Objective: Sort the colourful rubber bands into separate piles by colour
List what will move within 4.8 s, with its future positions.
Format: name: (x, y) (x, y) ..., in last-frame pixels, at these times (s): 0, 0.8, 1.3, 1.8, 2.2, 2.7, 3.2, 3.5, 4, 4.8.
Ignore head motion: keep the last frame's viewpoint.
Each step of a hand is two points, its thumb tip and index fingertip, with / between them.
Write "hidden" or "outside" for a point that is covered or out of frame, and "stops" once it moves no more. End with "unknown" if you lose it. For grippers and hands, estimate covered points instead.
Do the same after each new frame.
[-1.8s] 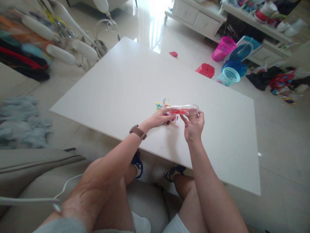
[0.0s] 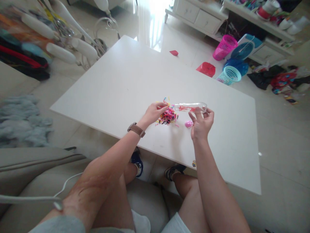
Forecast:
clear bottle: (191, 107) (188, 107) (192, 107) (187, 109) (192, 108) (186, 109) (188, 106) (185, 111) (205, 110) (240, 135)
pink plastic cap: (189, 124) (189, 124) (189, 124) (189, 124) (189, 124) (189, 124) (189, 124) (189, 124) (189, 124) (228, 138)
left hand: (168, 108)/(169, 108) (178, 118)/(183, 108) (172, 113)/(174, 108) (166, 112)/(167, 109) (166, 113)/(168, 109) (175, 115)/(173, 108) (173, 108)/(171, 105) (174, 110)/(171, 107) (166, 103)/(168, 99) (155, 99)/(155, 97)
right hand: (198, 106)/(204, 109) (197, 106)/(196, 110) (199, 106)/(205, 108) (185, 110)/(195, 105) (190, 109)/(200, 106) (196, 108)/(197, 109) (186, 117)/(203, 100) (185, 119)/(193, 105) (198, 118)/(206, 115) (228, 137)/(238, 139)

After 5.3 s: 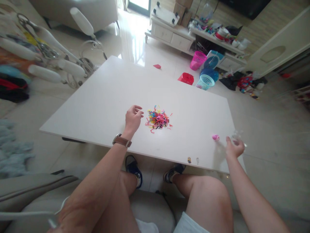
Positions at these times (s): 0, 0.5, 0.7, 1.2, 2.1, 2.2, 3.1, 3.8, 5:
clear bottle: (235, 138) (238, 146) (240, 150) (235, 147) stops
pile of colourful rubber bands: (158, 120) (158, 120) (161, 120) (162, 122) (154, 111) (151, 111) (148, 111) (143, 110) (140, 108)
left hand: (142, 113)/(142, 110) (150, 124)/(151, 115) (153, 134)/(156, 115) (153, 133)/(154, 115) (144, 119)/(143, 109) (147, 122)/(146, 111) (144, 112)/(139, 107) (137, 105)/(136, 104) (137, 114)/(139, 106)

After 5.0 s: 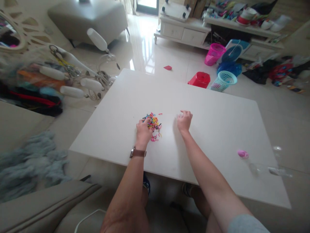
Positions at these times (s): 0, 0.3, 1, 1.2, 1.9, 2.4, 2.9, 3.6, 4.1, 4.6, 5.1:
red rubber band: (160, 114) (160, 114) (161, 114) (161, 114) (191, 130) (184, 131) (182, 131) (184, 128) stops
red rubber band: hidden hidden hidden hidden hidden hidden hidden hidden hidden (176, 131) (184, 128)
left hand: (150, 129)/(151, 120) (149, 130)/(151, 123) (147, 125)/(149, 121) (148, 127)/(150, 123) (160, 132)/(162, 130) (161, 134)/(163, 132) (160, 132)/(163, 129) (160, 128)/(160, 130) (161, 127)/(162, 129) (173, 130)/(173, 130) (148, 123)/(149, 122)
right hand: (177, 116)/(177, 113) (180, 117)/(179, 118) (163, 114)/(162, 113) (162, 114)/(161, 115) (190, 132)/(190, 134) (185, 132)/(183, 134) (183, 133)/(182, 134) (184, 130)/(184, 131) (185, 128)/(185, 128) (180, 131)/(178, 132) (185, 128)/(184, 125)

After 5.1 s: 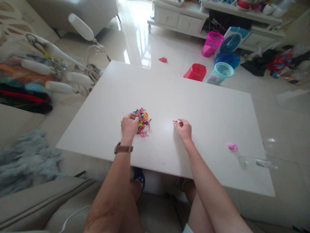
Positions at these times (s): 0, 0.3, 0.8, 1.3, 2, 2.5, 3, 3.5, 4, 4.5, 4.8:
red rubber band: hidden hidden hidden (171, 129) (174, 125) (176, 123) (175, 124) (175, 124) (175, 124) hidden hidden
left hand: (138, 119)/(139, 118) (148, 129)/(149, 129) (148, 129)/(148, 129) (172, 131)/(170, 131) (167, 130)/(167, 128) (139, 121)/(140, 122) (142, 129)/(144, 127) (140, 126)/(141, 124) (137, 122)/(138, 121) (172, 127)/(169, 128) (175, 127)/(171, 129)
right hand: (177, 123)/(176, 120) (177, 126)/(176, 124) (180, 127)/(178, 126) (173, 130)/(171, 129) (173, 127)/(173, 127) (177, 122)/(177, 123) (176, 127)/(175, 127) (180, 127)/(178, 128) (182, 130)/(181, 131) (172, 132)/(173, 128) (171, 130)/(171, 129)

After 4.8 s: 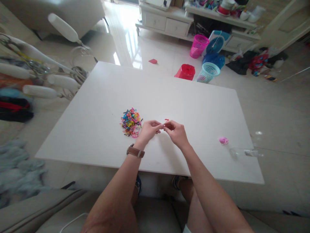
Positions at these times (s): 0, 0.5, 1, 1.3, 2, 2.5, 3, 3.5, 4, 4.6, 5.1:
red rubber band: (163, 126) (168, 121) (167, 121) hidden hidden hidden hidden hidden hidden hidden hidden
red rubber band: hidden hidden hidden (155, 125) (167, 121) hidden hidden hidden hidden hidden hidden
red rubber band: hidden hidden hidden hidden hidden hidden hidden hidden hidden (158, 125) (165, 120)
left hand: (166, 124)/(163, 127) (159, 127)/(159, 126) (158, 126)/(156, 124) (156, 125)/(155, 123) (125, 121)/(127, 118) (131, 135)/(131, 132) (129, 125)/(130, 124) (130, 119)/(129, 119) (135, 126)/(132, 126) (159, 125)/(156, 124) (158, 121)/(155, 123)
right hand: (163, 127)/(162, 127) (171, 123)/(169, 123) (168, 120)/(168, 116) (155, 127)/(154, 126) (167, 121)/(172, 111) (167, 126)/(169, 117) (171, 127)/(172, 119) (172, 126)/(172, 121) (171, 126)/(172, 123) (160, 131)/(160, 125) (167, 121)/(166, 122)

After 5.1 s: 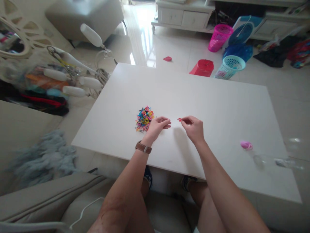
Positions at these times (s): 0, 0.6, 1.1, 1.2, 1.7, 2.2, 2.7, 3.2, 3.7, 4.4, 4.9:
red rubber band: hidden hidden hidden hidden (137, 122) (162, 121) (172, 125) (175, 122) (182, 120) hidden hidden
left hand: (173, 120)/(169, 121) (136, 128)/(138, 127) (136, 131)/(138, 129) (136, 131)/(138, 129) (139, 122)/(139, 122) (162, 122)/(161, 119) (174, 126)/(171, 126) (175, 124)/(174, 124) (183, 120)/(181, 117) (150, 140)/(151, 139) (150, 133)/(153, 132)
right hand: (182, 121)/(180, 121) (185, 119)/(185, 120) (186, 122)/(185, 121) (187, 122)/(186, 122) (187, 121)/(186, 122) (179, 124)/(179, 121) (172, 126)/(171, 126) (188, 123)/(188, 122) (191, 129)/(190, 129) (184, 151)/(182, 152) (175, 140)/(174, 140)

